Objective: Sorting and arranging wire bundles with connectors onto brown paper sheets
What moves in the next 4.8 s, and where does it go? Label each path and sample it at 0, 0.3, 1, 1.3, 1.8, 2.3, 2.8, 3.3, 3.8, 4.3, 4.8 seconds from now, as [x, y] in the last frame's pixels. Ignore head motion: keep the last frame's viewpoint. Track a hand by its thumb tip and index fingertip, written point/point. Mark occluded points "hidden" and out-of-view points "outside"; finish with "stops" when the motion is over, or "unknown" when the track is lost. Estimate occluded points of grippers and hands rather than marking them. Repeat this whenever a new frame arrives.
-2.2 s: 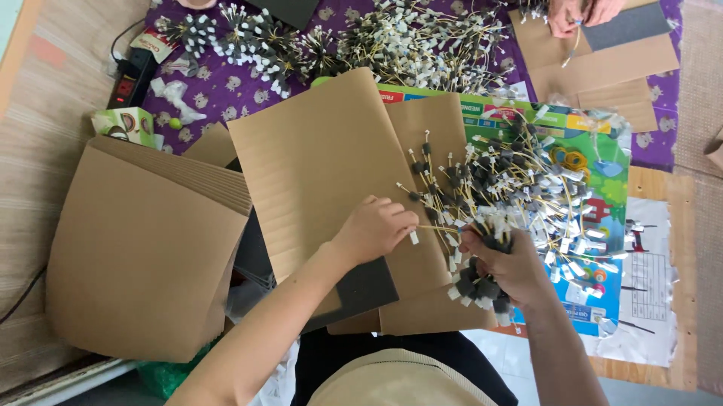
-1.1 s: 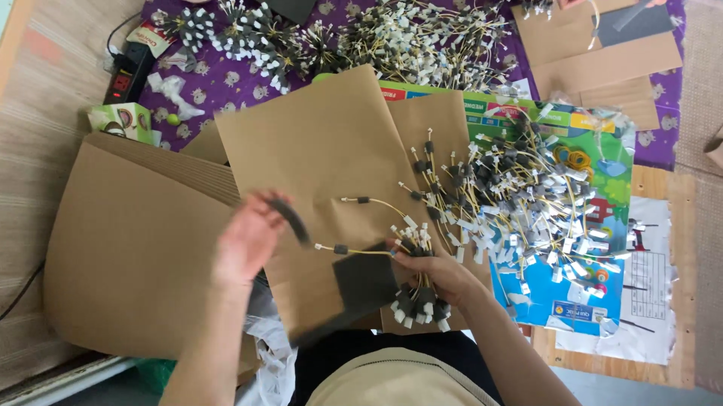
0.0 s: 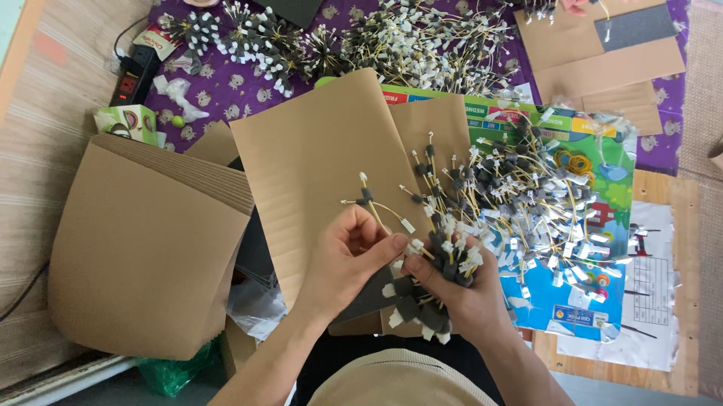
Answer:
bundle of foam-wrapped wires: [438, 282] [453, 281] [461, 295] [466, 286] [469, 292] [457, 290] [461, 285] [480, 280] [441, 282] [427, 279] [434, 284]
yellow wire with white connectors: [384, 223] [382, 221] [377, 281] [410, 258] [388, 228] [359, 255] [399, 288] hidden hidden hidden hidden
yellow wire with white connectors: [384, 208] [384, 208] [384, 208] [384, 208] [384, 208] [384, 208] [384, 208] [382, 207] [374, 263] [389, 229] [370, 235]
dark foam strip: [395, 250] [402, 243] [395, 248] [388, 260] [424, 237] [412, 250] [391, 290] hidden hidden hidden hidden
dark foam strip: hidden hidden hidden hidden hidden hidden [357, 260] [363, 256] [367, 254] [339, 262] [393, 252]
left hand: [403, 238]/[368, 245] [388, 260]/[397, 250] [381, 235]/[402, 219] [417, 266]/[425, 250] [403, 255]/[407, 253] [411, 275]/[415, 226] [425, 297]/[417, 301] [388, 214]/[389, 211] [373, 232]/[384, 234] [346, 248]/[348, 256] [393, 256]/[383, 233]
right hand: [409, 258]/[414, 261] [441, 243]/[435, 234] [420, 275]/[429, 295] [431, 259]/[441, 267] [445, 259]/[443, 266] [430, 254]/[433, 273] [447, 245]/[433, 229] [458, 261]/[457, 230] [419, 256]/[421, 272] [417, 243]/[411, 248] [422, 239]/[423, 245]

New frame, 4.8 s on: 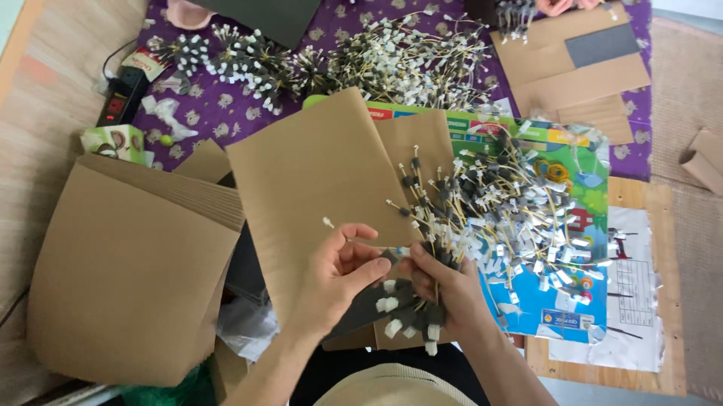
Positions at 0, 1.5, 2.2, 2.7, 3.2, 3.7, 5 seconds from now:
bundle of foam-wrapped wires: [427, 291] [438, 316] [438, 301] [444, 303] [437, 303] [436, 304] [432, 310]
yellow wire with white connectors: [364, 244] [348, 287] [374, 279] [374, 222] [353, 238] [348, 245] [340, 283]
dark foam strip: [386, 261] [385, 273] [394, 270] [406, 262] [400, 260] [401, 263] [390, 282]
left hand: [387, 264]/[375, 242] [370, 249]/[381, 247] [388, 273]/[390, 269] [393, 279]/[396, 283] [393, 264]/[392, 210] [390, 279]/[374, 199] [406, 297]/[396, 249]
right hand: [414, 247]/[415, 254] [417, 296]/[417, 296] [407, 272]/[427, 280] [438, 253]/[431, 255] [420, 268]/[420, 265] [421, 266]/[420, 261] [414, 276]/[423, 289]

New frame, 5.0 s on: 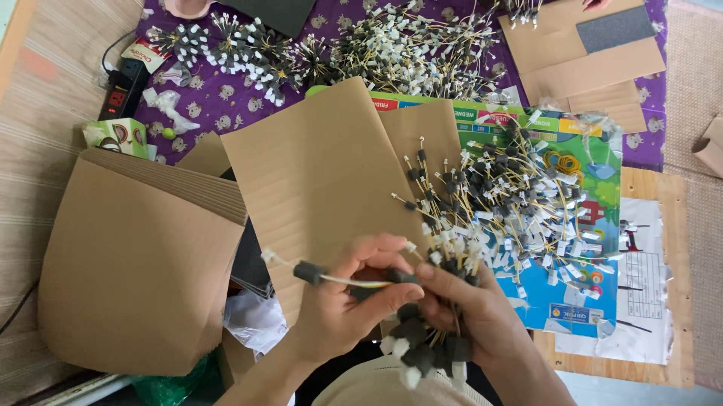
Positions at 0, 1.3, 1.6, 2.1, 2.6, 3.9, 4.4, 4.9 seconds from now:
bundle of foam-wrapped wires: [438, 307] [421, 294] [419, 290] [421, 289] [440, 286] [450, 273] [452, 280] [477, 282]
yellow wire with white connectors: [423, 214] [423, 214] [423, 214] [423, 214] [431, 215] [382, 204] [399, 208] [389, 220]
dark foam strip: hidden hidden [361, 279] [353, 286] hidden [409, 247] [418, 244] [425, 265]
left hand: [412, 295]/[402, 246] [377, 286]/[379, 266] [334, 244]/[336, 251] [354, 280]/[354, 265] [409, 213]/[414, 202] [421, 237]/[416, 243] [427, 236]/[417, 244] [401, 257]/[392, 260]
right hand: [421, 272]/[430, 285] [394, 279]/[405, 266] [396, 274]/[400, 271] [402, 261]/[406, 259] [418, 257]/[433, 257] [437, 243]/[436, 234] [435, 249]/[437, 242] [461, 251]/[456, 235]

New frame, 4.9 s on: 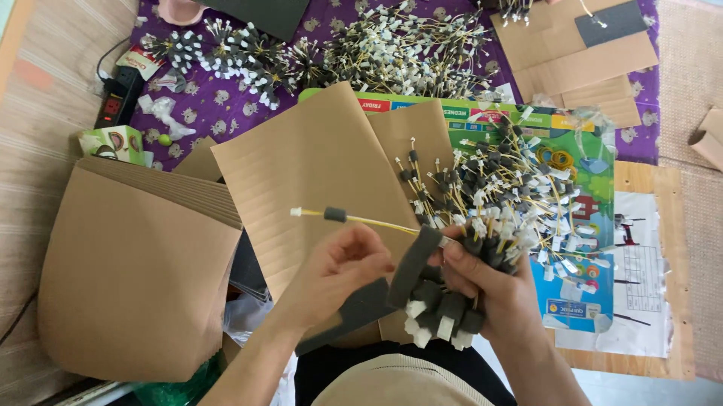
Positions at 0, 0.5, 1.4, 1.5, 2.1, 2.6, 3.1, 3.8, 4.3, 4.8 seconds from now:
bundle of foam-wrapped wires: [465, 282] [458, 287] [457, 292] [461, 289] [450, 295] [450, 299] [449, 286] [430, 310] [444, 295] [469, 262]
yellow wire with white connectors: [371, 222] [361, 240] [415, 251] [377, 224] [356, 233] [346, 265] [399, 291] hidden hidden hidden
dark foam strip: [413, 266] [411, 254] [408, 260] [417, 254] [410, 240] [408, 255] [385, 297] hidden hidden hidden
dark foam strip: hidden hidden hidden hidden hidden hidden hidden [381, 294] [290, 241] [330, 263]
left hand: [389, 259]/[380, 261] [407, 275]/[414, 263] [411, 283]/[415, 270] [397, 289]/[415, 276] [408, 274]/[411, 208] [413, 277]/[422, 241] [411, 306]/[384, 311] [377, 309]/[380, 284] [247, 233]/[266, 227] [321, 258]/[321, 235]
right hand: [448, 251]/[443, 235] [443, 259]/[436, 244] [430, 259]/[433, 254] [440, 246]/[439, 242] [429, 264]/[433, 250] [429, 250]/[434, 261] [426, 263]/[429, 249] [403, 295]/[403, 283] [414, 283]/[446, 257] [440, 249]/[454, 241]

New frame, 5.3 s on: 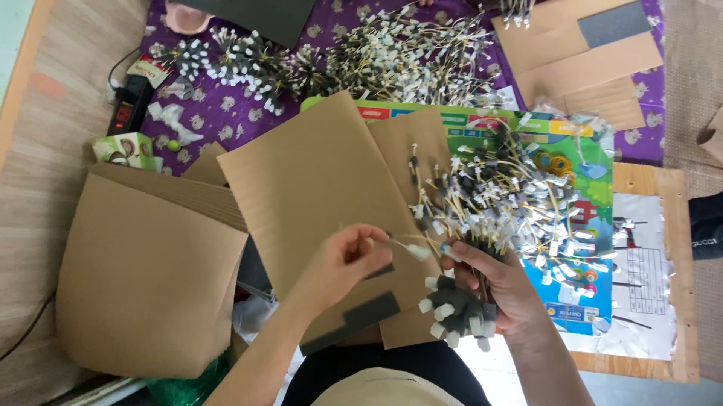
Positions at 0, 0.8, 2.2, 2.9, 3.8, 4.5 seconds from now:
bundle of foam-wrapped wires: [469, 288] [483, 311] [436, 330] [432, 336] [427, 343] [419, 347]
yellow wire with white connectors: hidden hidden [392, 237] [364, 243] [390, 304] [371, 245]
yellow wire with white connectors: [395, 242] [354, 223] stops
dark foam strip: [376, 268] [321, 265] [384, 292] [391, 286] [363, 305] [392, 285]
left hand: [388, 258]/[385, 240] [354, 246]/[360, 260] [406, 282]/[374, 268] [384, 302]/[397, 282] [367, 318]/[372, 302] [370, 303]/[392, 292]
right hand: [454, 251]/[447, 246] [495, 269]/[496, 275] [413, 298]/[421, 287] [439, 284]/[428, 274] [400, 303]/[421, 325] [418, 296]/[417, 301]

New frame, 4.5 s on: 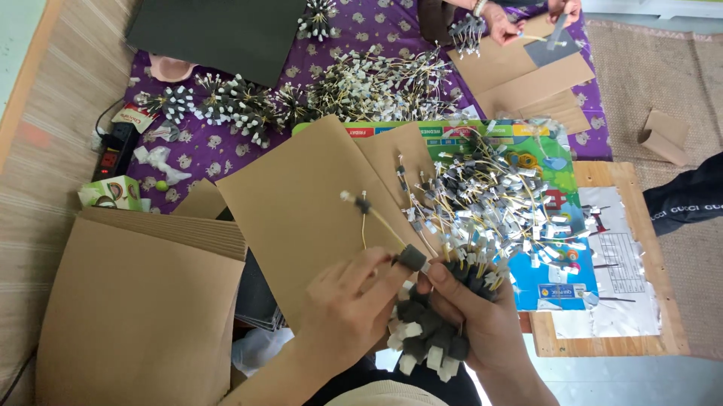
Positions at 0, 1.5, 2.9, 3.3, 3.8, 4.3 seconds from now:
bundle of foam-wrapped wires: [443, 316] [438, 312] [405, 328] [405, 325] [406, 320] [396, 271]
yellow wire with white connectors: [386, 228] [367, 263] hidden hidden hidden hidden
yellow wire with white connectors: [364, 228] [364, 228] [364, 228] [364, 228] [364, 228] [348, 239]
dark foam strip: [411, 258] [371, 296] hidden hidden hidden hidden
dark foam strip: hidden hidden [344, 339] [352, 342] [225, 361] [278, 342]
left hand: [393, 279]/[413, 264] [400, 297]/[380, 311] [355, 361]/[351, 333] [359, 363]/[354, 334] [205, 368]/[201, 371] [282, 323]/[270, 280]
right hand: [434, 270]/[434, 275] [417, 271]/[413, 282] [386, 322]/[384, 313] [383, 313]/[389, 317] [382, 306]/[391, 309] [373, 266]/[385, 259]

